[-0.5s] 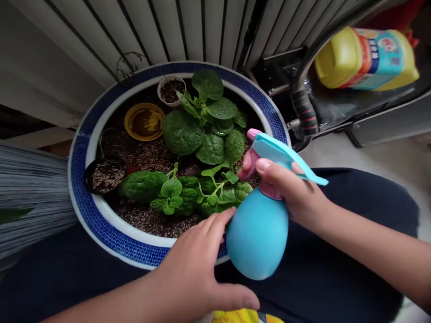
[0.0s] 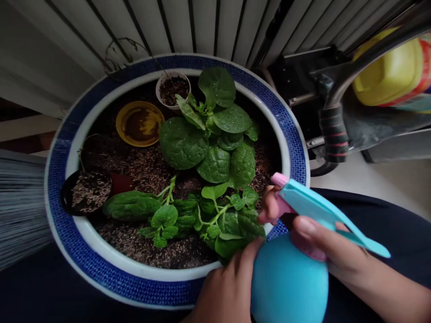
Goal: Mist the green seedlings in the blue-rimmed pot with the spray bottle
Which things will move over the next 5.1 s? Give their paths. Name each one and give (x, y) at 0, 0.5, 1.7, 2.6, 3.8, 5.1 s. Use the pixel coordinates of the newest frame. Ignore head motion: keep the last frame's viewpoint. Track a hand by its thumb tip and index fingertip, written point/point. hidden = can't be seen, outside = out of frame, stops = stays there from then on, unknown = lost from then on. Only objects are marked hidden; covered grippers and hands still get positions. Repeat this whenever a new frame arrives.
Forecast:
turquoise spray bottle with pink nozzle: (295, 265) (282, 260) (292, 249) (289, 286) outside (199, 315)
left hand: outside/(257, 240) outside/(253, 238) (247, 274)/(235, 228) (244, 318)/(250, 252) unknown
right hand: (296, 219)/(274, 174) (278, 206)/(258, 170) unknown

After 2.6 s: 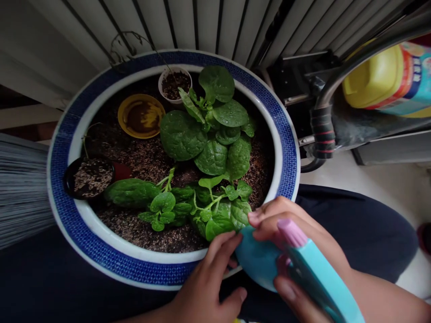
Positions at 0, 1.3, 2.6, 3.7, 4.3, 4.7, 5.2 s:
turquoise spray bottle with pink nozzle: (273, 260) (204, 300) (192, 282) (179, 282) (195, 287) (201, 283) (198, 284)
right hand: (271, 272)/(262, 246) outside/(203, 250) outside/(191, 243) outside/(183, 238) outside/(189, 256) outside/(191, 255) (220, 313)/(188, 252)

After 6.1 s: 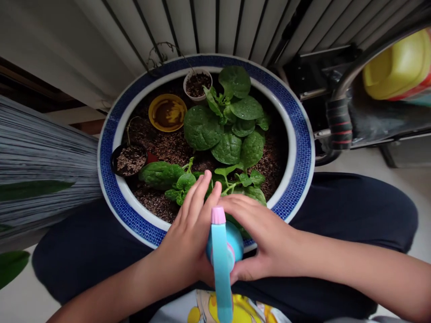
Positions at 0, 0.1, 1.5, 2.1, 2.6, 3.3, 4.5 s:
turquoise spray bottle with pink nozzle: (224, 249) (226, 248) (225, 242) (246, 248) (247, 255) (257, 262) (272, 255)
left hand: (225, 239)/(221, 187) (234, 257)/(226, 190) (228, 279)/(235, 194) (261, 292)/(234, 198) (261, 310)/(250, 224) (273, 306)/(265, 248) (268, 302)/(257, 232)
right hand: (224, 282)/(211, 207) (224, 279)/(213, 210) (225, 266)/(220, 214) (230, 250)/(234, 210) (238, 234)/(233, 211) (264, 233)/(257, 204) (289, 212)/(286, 203)

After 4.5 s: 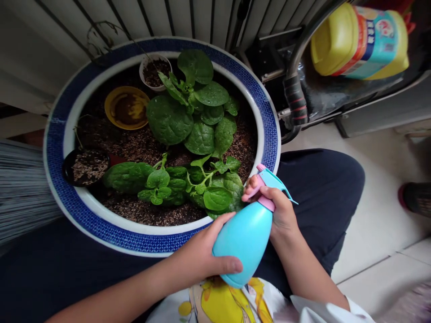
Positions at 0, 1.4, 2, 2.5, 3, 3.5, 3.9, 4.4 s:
turquoise spray bottle with pink nozzle: (248, 231) (259, 248) (255, 254) (251, 267) (220, 273) (201, 294) (185, 301) (185, 289)
left hand: (246, 274)/(236, 214) (256, 296)/(240, 223) (256, 304)/(246, 227) (255, 311)/(244, 232) outside/(192, 236) (188, 298)/(168, 265) (166, 263)/(175, 253) (156, 259)/(153, 230)
right hand: (258, 189)/(256, 181) (274, 213)/(266, 208) (259, 228)/(248, 216) (249, 253)/(235, 219) (225, 305)/(219, 237) (202, 310)/(197, 252) outside/(192, 256) outside/(192, 252)

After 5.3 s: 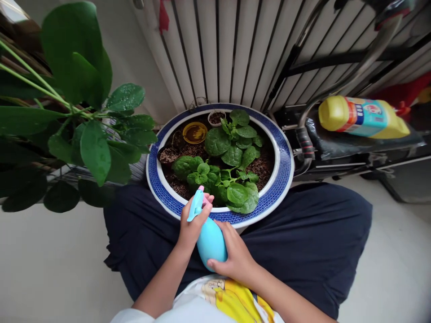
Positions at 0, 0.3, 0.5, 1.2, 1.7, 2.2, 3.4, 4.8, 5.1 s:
turquoise spray bottle with pink nozzle: (209, 235) (210, 237) (211, 239) (221, 235) (224, 236) (224, 235) (226, 224) (236, 242) (233, 240)
left hand: (209, 202)/(207, 197) (211, 204)/(210, 201) (214, 206)/(213, 206) (224, 204)/(225, 202) (229, 201)/(230, 203) (235, 202)/(230, 193) (231, 234)/(233, 212) (251, 273)/(234, 218) (247, 262)/(233, 222)
right hand: (208, 263)/(212, 224) (210, 264)/(213, 224) (210, 268)/(213, 225) (213, 254)/(220, 224) (218, 250)/(224, 223) (219, 249)/(224, 221) (213, 227)/(226, 190) (230, 234)/(229, 226) (228, 231)/(230, 234)

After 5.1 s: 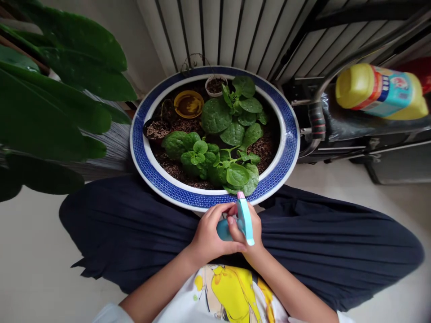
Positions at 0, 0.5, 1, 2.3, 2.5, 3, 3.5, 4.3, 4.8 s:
turquoise spray bottle with pink nozzle: (234, 225) (234, 229) (233, 226) (231, 220) (229, 215) (233, 219) stops
left hand: (250, 247)/(235, 206) (251, 266)/(234, 197) (251, 253)/(234, 204) (245, 253)/(234, 198) (245, 255)/(234, 194) (242, 245)/(235, 193) (236, 234)/(228, 187) (238, 230)/(232, 191) (244, 232)/(240, 199)
right hand: (229, 215)/(231, 219) (224, 227)/(226, 205) (228, 218)/(230, 217) (228, 219)/(224, 212) (223, 219)/(219, 200) (233, 212)/(232, 212) (231, 220)/(227, 213) (229, 217)/(225, 207) (236, 214)/(237, 215)

